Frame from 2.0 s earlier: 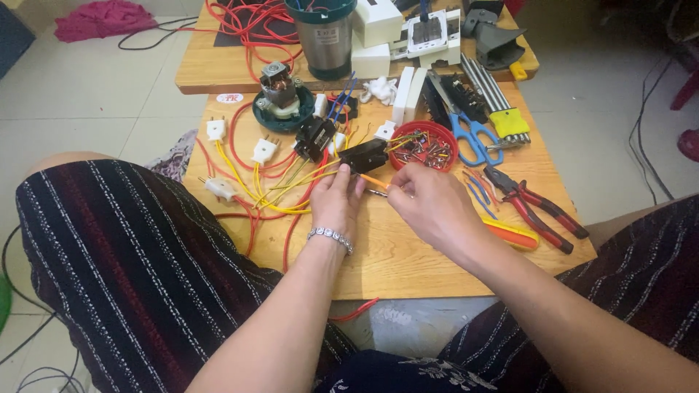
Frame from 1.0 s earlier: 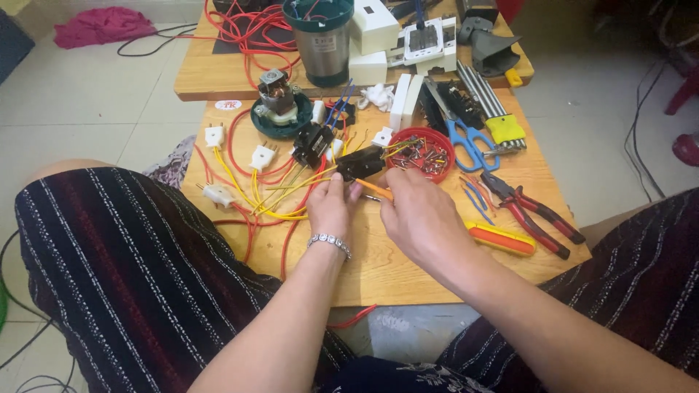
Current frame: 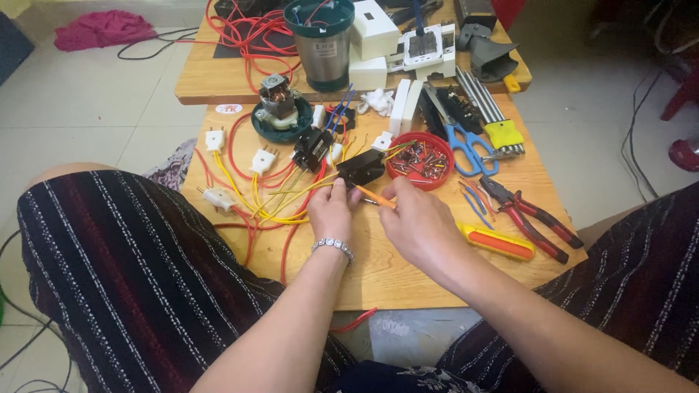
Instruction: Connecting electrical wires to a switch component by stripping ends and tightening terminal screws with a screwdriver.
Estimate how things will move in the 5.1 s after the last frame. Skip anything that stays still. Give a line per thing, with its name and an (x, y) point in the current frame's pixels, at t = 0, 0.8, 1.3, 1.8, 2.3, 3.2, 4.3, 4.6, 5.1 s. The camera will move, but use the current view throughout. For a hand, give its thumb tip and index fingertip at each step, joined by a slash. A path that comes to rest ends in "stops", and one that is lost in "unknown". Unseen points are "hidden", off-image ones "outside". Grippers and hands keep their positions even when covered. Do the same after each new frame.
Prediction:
right hand: (384, 210)/(387, 199) (385, 205)/(379, 204) (379, 211)/(378, 214) (379, 204)/(376, 218) (379, 210)/(381, 200) (381, 197)/(380, 203) (377, 218)/(378, 203) stops

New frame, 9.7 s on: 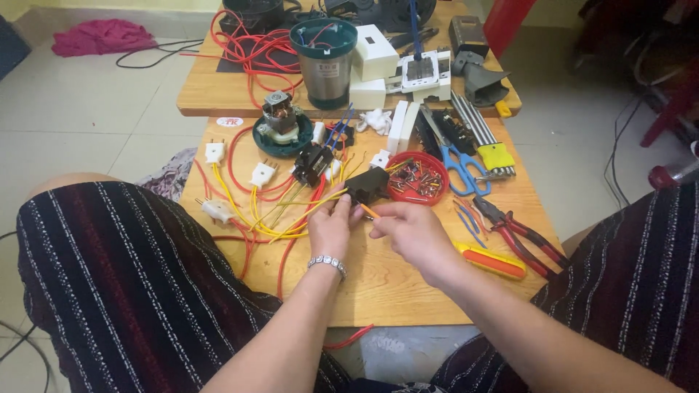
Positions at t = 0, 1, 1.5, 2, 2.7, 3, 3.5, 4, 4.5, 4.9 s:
black switch with yellow wires: (367, 186) (364, 182) (366, 186) (364, 185) (363, 184) (365, 183) (367, 183) (367, 185) (357, 181) (353, 180)
small orange tester screwdriver: (379, 218) (375, 219) (380, 222) (377, 223) (376, 221) (377, 218) (377, 217) (382, 223) (405, 215) (422, 214)
left hand: (345, 198)/(343, 185) (342, 194)/(342, 193) (343, 197)/(341, 189) (342, 195)/(340, 187) (342, 194)/(340, 188) (342, 195)/(341, 185) (344, 196)/(342, 185) (345, 194)/(344, 184) (335, 189)/(333, 191) (328, 186)/(330, 189)
right hand: (380, 221)/(375, 211) (366, 215)/(372, 213) (379, 227)/(371, 214) (378, 216)/(373, 212) (369, 224)/(367, 214) (374, 214)/(369, 212) (374, 216)/(367, 215) (377, 212)/(369, 218) (399, 219)/(397, 217) (420, 218)/(417, 210)

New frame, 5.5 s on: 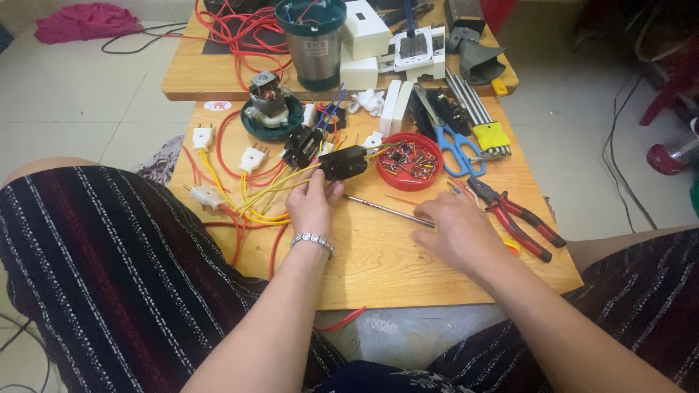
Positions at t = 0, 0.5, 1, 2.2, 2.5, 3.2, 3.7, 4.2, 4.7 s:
large screwdriver with yellow and red handle: (426, 223) (431, 216) (406, 262) (400, 270) (398, 263) (398, 266) (406, 264) (407, 255) (409, 258)
left hand: (319, 174)/(319, 171) (320, 172)/(322, 173) (319, 169)/(320, 173) (326, 177)/(334, 176) (321, 175)/(328, 174) (325, 174)/(330, 165) (326, 174)/(335, 177) (326, 173)/(335, 174) (329, 173)/(334, 166)
right hand: (415, 235)/(419, 214) (434, 219)/(429, 220) (402, 253)/(394, 249) (398, 278)/(389, 254) (399, 300)/(391, 257) (419, 269)/(399, 262) (408, 288)/(403, 260) (412, 291)/(403, 268) (413, 290)/(412, 260)

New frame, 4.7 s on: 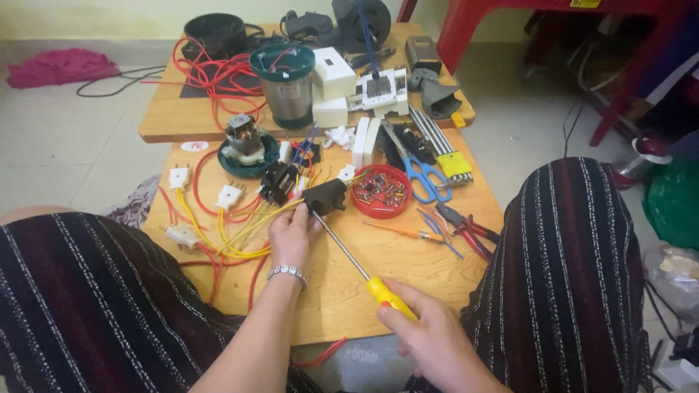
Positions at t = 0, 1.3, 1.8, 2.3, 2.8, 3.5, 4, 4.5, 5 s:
right hand: (384, 316)/(383, 286) (385, 300)/(377, 283) (392, 308)/(379, 293) (387, 310)/(388, 281) (385, 332)/(376, 281) (379, 327)/(377, 283) (387, 310)/(376, 283) (381, 307)/(376, 281) (387, 301)/(373, 281)

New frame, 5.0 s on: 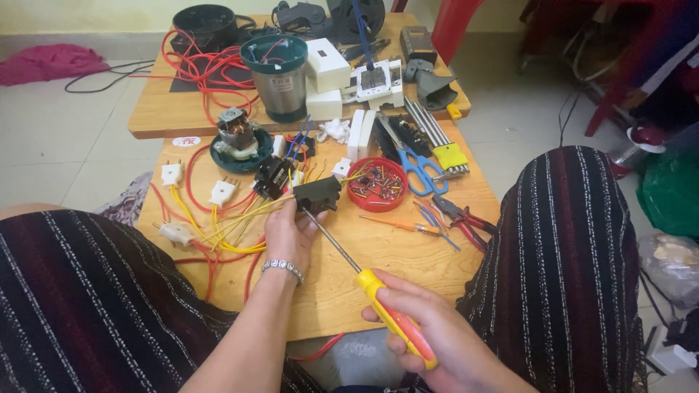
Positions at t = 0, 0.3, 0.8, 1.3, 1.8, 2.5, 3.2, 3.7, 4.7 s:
black switch with yellow wires: (317, 194) (317, 194) (316, 194) (313, 191) (294, 171) (289, 171) (327, 188) (337, 198) (329, 200)
large screwdriver with yellow and red handle: (365, 277) (366, 277) (364, 277) (362, 273) (373, 277) (353, 221) (346, 214) stops
left hand: (293, 197)/(305, 195) (294, 198)/(306, 194) (293, 197)/(305, 194) (290, 194)/(303, 190) (270, 178)/(274, 164) (263, 181)/(271, 168) (296, 182)/(311, 187) (311, 194)/(314, 200) (304, 194)/(301, 198)
right hand: (384, 294)/(370, 274) (388, 291)/(372, 272) (385, 292)/(370, 273) (384, 287)/(370, 267) (387, 300)/(381, 279) (360, 241)/(365, 222) (350, 181)/(348, 191) (358, 179)/(356, 193) (351, 187)/(350, 197)

